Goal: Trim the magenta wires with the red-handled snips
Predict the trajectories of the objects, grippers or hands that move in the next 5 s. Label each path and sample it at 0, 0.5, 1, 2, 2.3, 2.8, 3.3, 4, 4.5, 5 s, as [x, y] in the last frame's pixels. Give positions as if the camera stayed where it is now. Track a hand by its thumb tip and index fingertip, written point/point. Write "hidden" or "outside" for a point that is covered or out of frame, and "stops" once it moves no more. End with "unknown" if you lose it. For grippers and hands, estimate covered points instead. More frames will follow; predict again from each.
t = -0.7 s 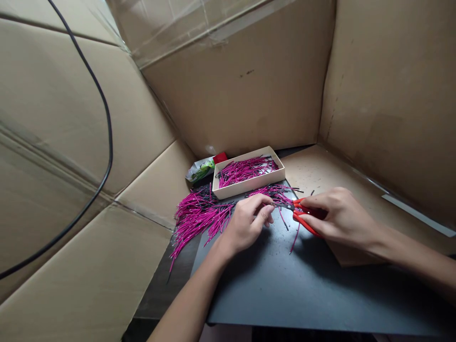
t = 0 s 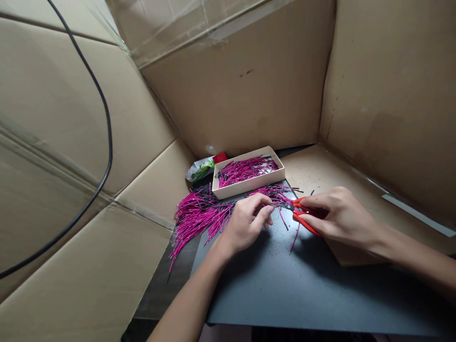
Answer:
magenta wire with black tip: [283, 219] [283, 219] [283, 219] [283, 219] [283, 219] [283, 219] [285, 218] [272, 201] [275, 203] [276, 204]
left hand: [274, 208]/[273, 213] [273, 208]/[273, 213] [274, 209]/[273, 214] [275, 208]/[272, 212] [275, 208]/[272, 212] [248, 204]/[245, 209] [281, 221]/[290, 219] [270, 201]/[268, 200] [272, 204]/[271, 204] [274, 204]/[273, 205]
right hand: [301, 216]/[297, 215] [301, 215]/[297, 215] [301, 216]/[296, 216] [300, 215]/[297, 217] [301, 215]/[297, 217] [299, 209]/[307, 219] [301, 206]/[304, 211] [303, 208]/[307, 214] [300, 214]/[298, 215] [300, 214]/[299, 217]

